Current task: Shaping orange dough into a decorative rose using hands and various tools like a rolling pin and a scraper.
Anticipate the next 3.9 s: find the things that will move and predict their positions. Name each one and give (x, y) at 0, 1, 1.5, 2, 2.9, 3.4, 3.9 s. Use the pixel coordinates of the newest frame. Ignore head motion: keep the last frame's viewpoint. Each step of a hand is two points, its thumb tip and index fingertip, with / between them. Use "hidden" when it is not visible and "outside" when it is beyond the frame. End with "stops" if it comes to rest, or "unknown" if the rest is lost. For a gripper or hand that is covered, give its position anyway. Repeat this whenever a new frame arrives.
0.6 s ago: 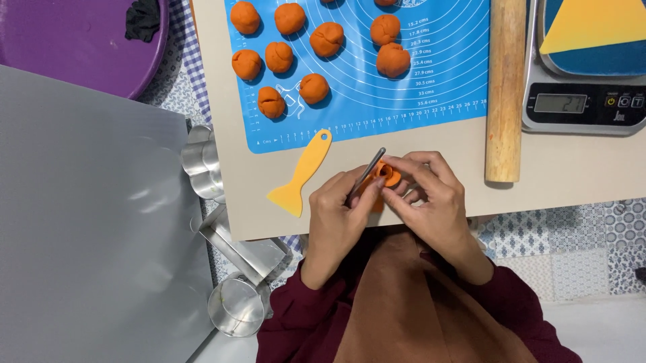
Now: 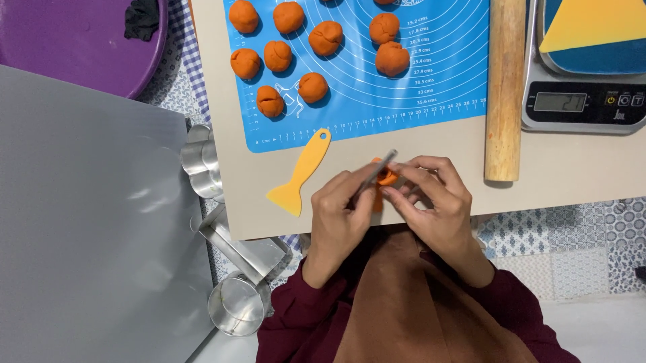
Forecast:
thin metal rod: (371, 177) (333, 209) (347, 174) (346, 182) (343, 193) (344, 202) (343, 209)
left hand: (373, 180)/(380, 167) (312, 232)/(330, 200) (362, 184)/(367, 183) (355, 194)/(362, 187) (353, 202)/(358, 196) (353, 211)/(357, 209) (352, 215)/(355, 214)
right hand: (388, 184)/(394, 163) (380, 246)/(381, 220) (396, 197)/(392, 194) (396, 199)/(385, 201) (400, 201)/(385, 198) (397, 209)/(380, 208) (396, 217)/(376, 212)

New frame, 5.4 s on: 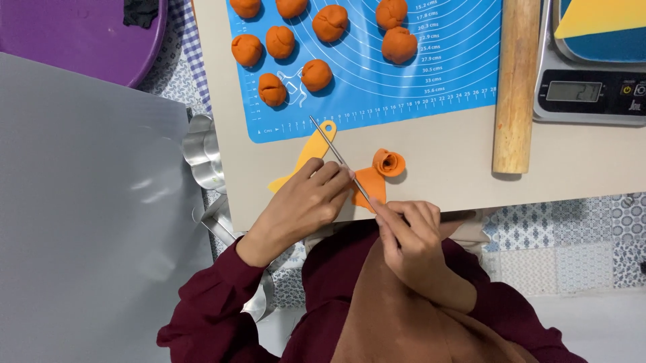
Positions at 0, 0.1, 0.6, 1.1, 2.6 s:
thin metal rod: (346, 169) (345, 169) (344, 173) (335, 183) (324, 176)
left hand: (344, 186)/(346, 185) (342, 187)/(345, 184) (341, 189)/(346, 187) (329, 192)/(336, 189) (333, 210)/(336, 202)
right hand: (380, 215)/(372, 202) (379, 213)/(371, 200) (369, 221)/(359, 206) (364, 223)/(354, 212) (389, 208)/(377, 206)

